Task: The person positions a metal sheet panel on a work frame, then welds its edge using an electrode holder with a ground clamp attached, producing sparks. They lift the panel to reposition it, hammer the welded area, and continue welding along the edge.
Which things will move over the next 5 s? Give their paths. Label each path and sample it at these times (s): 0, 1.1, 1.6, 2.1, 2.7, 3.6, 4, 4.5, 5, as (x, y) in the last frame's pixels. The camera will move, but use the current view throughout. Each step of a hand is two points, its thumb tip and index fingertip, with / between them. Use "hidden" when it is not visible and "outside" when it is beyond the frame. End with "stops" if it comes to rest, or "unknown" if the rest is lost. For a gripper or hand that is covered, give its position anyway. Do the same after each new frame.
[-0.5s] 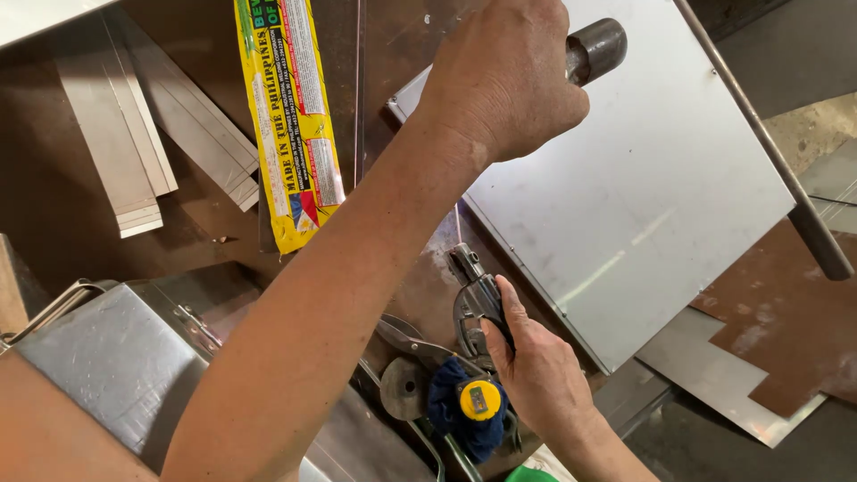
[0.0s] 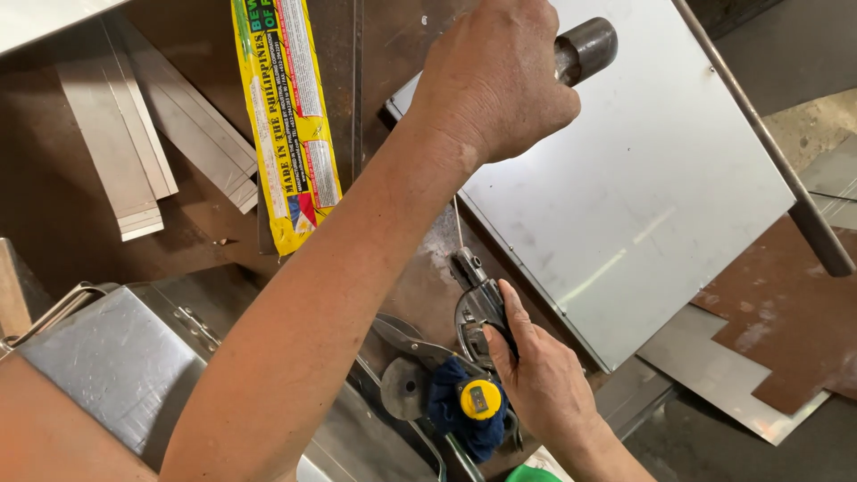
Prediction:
metal-handled hammer: (570, 59) (534, 88) (719, 233) (832, 383) (846, 390) (855, 395) (854, 395) (849, 395) (845, 393)
black electrode holder with welding rod: (481, 301) (604, 414) (682, 468) outside (709, 469) (700, 458) (696, 456) (698, 457) (705, 458)
left hand: (535, 98)/(528, 76) (543, 116)/(517, 91) (734, 256)/(701, 236) (847, 404)/(814, 378) outside/(830, 387) outside/(845, 394) outside/(845, 394) (856, 413)/(838, 391) outside/(832, 386)
right hand: (487, 336)/(508, 274) (610, 451)/(629, 394) outside/(705, 469) outside/(732, 478) outside/(716, 456) outside/(712, 448) outside/(708, 447) outside/(710, 448) outside/(720, 449)

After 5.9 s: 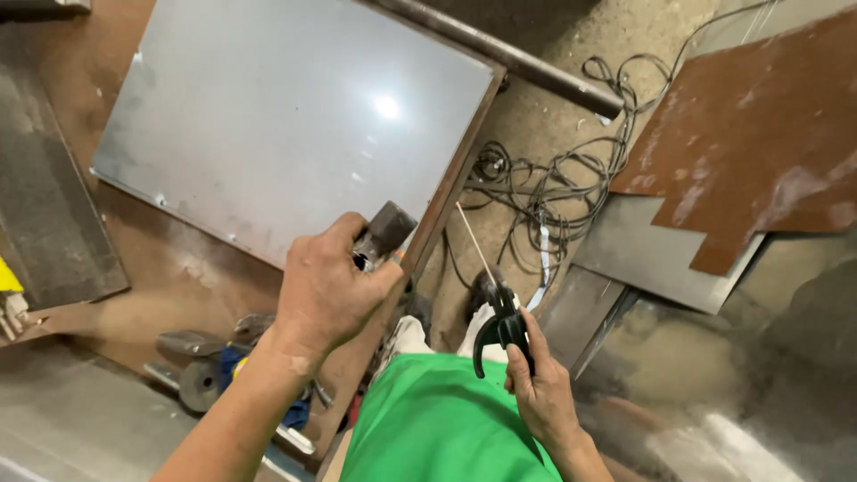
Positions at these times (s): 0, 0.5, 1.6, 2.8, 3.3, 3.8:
metal-handled hammer: (376, 245) (447, 104) (455, 71) (449, 62) (424, 78) (464, 68)
black electrode holder with welding rod: (505, 323) (546, 245) (535, 223) (659, 114) outside (610, 112)
left hand: (393, 256)/(371, 242) (466, 114)/(437, 118) (471, 82)/(448, 83) (479, 63)/(443, 73) (447, 82)/(420, 80) (482, 63)/(454, 81)
right hand: (509, 350)/(525, 309) (553, 266)/(562, 225) (544, 242)/(546, 205) (659, 134)/(682, 96) (720, 6)/outside (629, 120)/(603, 84)

